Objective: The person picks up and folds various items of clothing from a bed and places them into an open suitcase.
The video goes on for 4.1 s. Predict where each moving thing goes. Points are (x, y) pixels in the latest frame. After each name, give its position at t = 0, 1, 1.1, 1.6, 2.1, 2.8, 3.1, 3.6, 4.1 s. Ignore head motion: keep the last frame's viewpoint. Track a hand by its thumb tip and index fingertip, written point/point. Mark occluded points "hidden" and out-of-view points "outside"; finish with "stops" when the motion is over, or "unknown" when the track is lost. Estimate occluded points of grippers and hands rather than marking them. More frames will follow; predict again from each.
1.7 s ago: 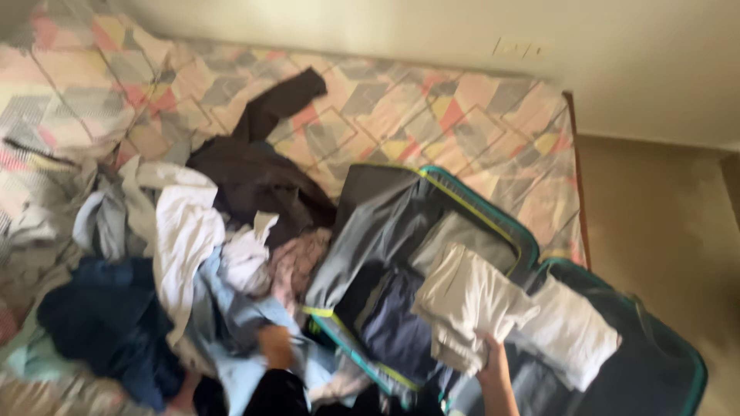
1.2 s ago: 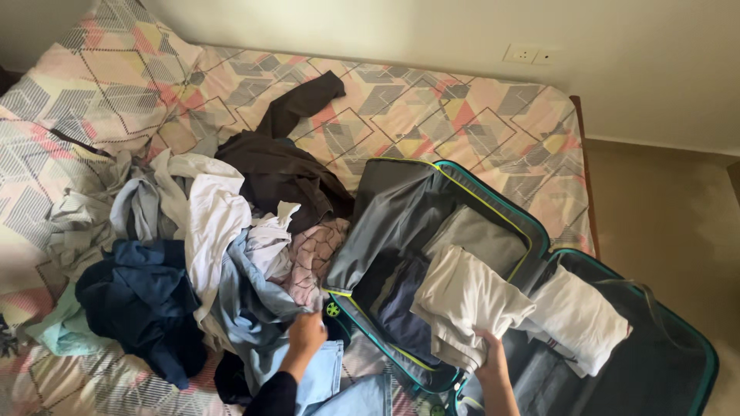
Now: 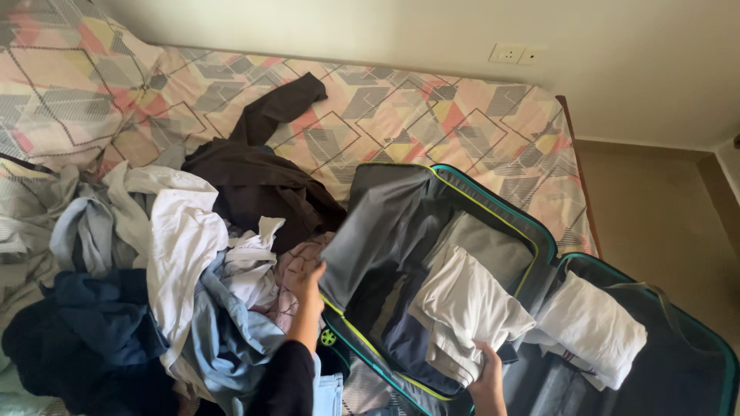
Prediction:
folded beige garment: (467, 312) (458, 242) (454, 241) (435, 239) (432, 230) (424, 218) (429, 234) stops
grey suitcase divider flap: (370, 231) (346, 235) (348, 235) (343, 231) stops
left hand: (323, 259)/(308, 258) (314, 298)/(302, 286) (305, 301)/(292, 291) (370, 286)/(369, 267) (440, 262)/(438, 238) (429, 260)/(420, 224) (421, 256)/(419, 231) (304, 343)/(285, 317) outside
right hand: (477, 337)/(465, 328) (460, 264)/(466, 248) (456, 259)/(473, 240) (438, 263)/(447, 251) (440, 258)/(463, 246) (429, 260)/(460, 240) (441, 263)/(465, 249) (375, 316)/(389, 288) (307, 413)/(311, 381)

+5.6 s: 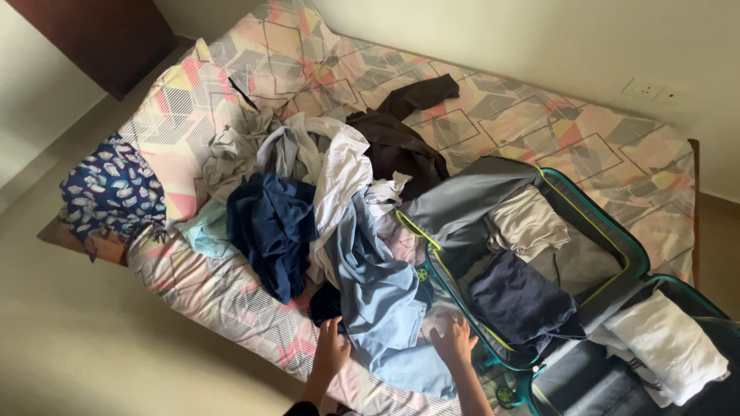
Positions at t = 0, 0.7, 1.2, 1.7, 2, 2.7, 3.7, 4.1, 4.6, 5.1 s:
light blue jeans: (379, 295) (379, 295) (367, 282) (351, 253) (338, 258) (343, 260) (314, 212) stops
white collared shirt: (341, 176) (341, 176) (341, 176) (341, 176) (341, 176) (341, 176) (356, 257) (409, 255) (530, 318) (542, 362)
left hand: (348, 337)/(340, 310) (333, 256)/(334, 237) (342, 272)/(343, 256) (356, 267)/(342, 268) (341, 283)/(319, 277) (336, 222)/(330, 203) (399, 318)/(398, 330) (364, 250)/(343, 209) (447, 309)/(450, 300) (450, 332)/(443, 326)
right hand: (430, 328)/(437, 311) (384, 279)/(394, 268) (385, 271)/(395, 259) (341, 291)/(346, 279) (312, 328)/(318, 325) (350, 350)/(363, 347) (388, 260)/(385, 259) (509, 249)/(512, 249) (615, 301)/(613, 298) (672, 373)/(663, 365)

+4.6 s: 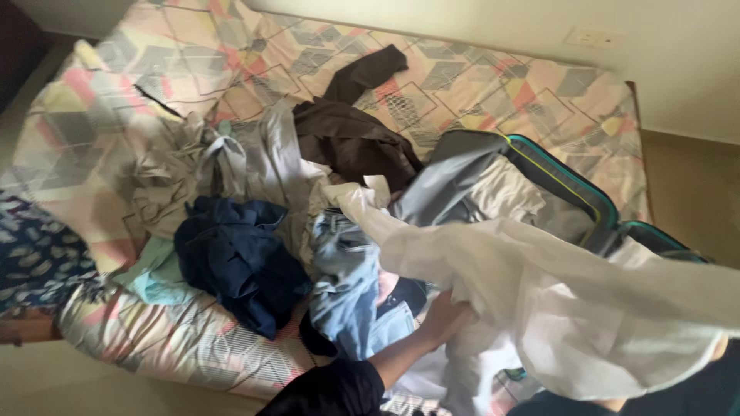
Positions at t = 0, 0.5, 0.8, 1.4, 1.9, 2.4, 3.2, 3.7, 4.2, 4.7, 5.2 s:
white collared shirt: (543, 300) (568, 341) (469, 289) (409, 299) (398, 323) (418, 317) (502, 320) (533, 350) (522, 371) (509, 383) (492, 381)
left hand: (474, 317)/(474, 306) (479, 337)/(469, 331) (423, 294)/(414, 305) (380, 256)/(374, 236) (389, 261)/(399, 252) (379, 270)/(375, 226) (387, 244)/(377, 258) (546, 285)/(528, 263) (518, 308)/(521, 293) (517, 322)/(519, 319) (495, 327)/(514, 312)
right hand: (628, 277)/(623, 273) (689, 334)/(678, 326) (530, 290)/(520, 289) (394, 306)/(393, 287) (427, 280)/(448, 247) (504, 257)/(498, 259) (627, 230)/(607, 231) (544, 252)/(539, 251) (513, 277)/(520, 253) (495, 293)/(504, 256) (482, 275)/(480, 261)

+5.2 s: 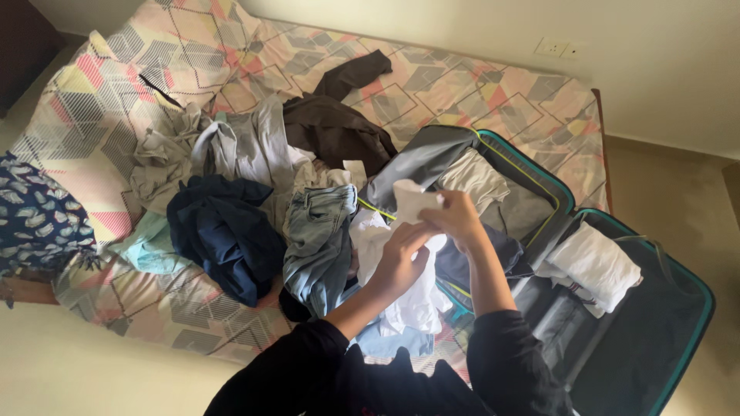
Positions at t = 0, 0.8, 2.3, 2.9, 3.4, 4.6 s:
white collared shirt: (405, 272) (411, 225) (395, 285) (404, 281) (399, 279) (401, 288)
left hand: (422, 249)/(435, 231) (430, 217)/(423, 199) (405, 249)/(405, 242) (399, 248)/(399, 241) (401, 250)/(403, 244) (405, 263)/(403, 255)
right hand: (421, 216)/(421, 207) (487, 145)/(484, 138) (414, 247)/(407, 246) (417, 246)/(413, 249) (411, 247)/(414, 243) (416, 264)/(410, 254)

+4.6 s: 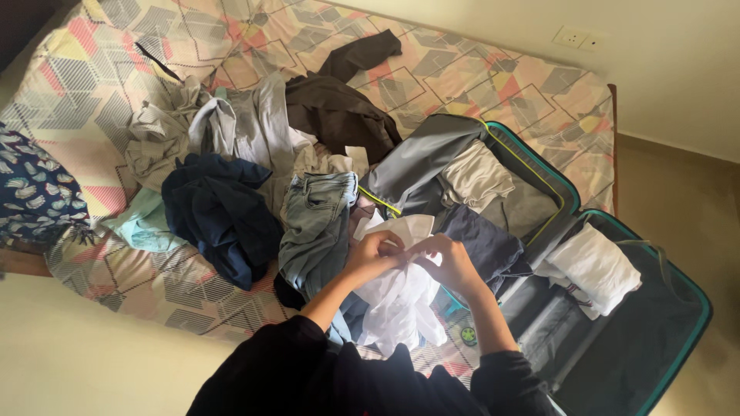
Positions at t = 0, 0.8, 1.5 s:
left hand: (406, 258)/(403, 249) (405, 246)/(405, 236) (408, 243)/(409, 240)

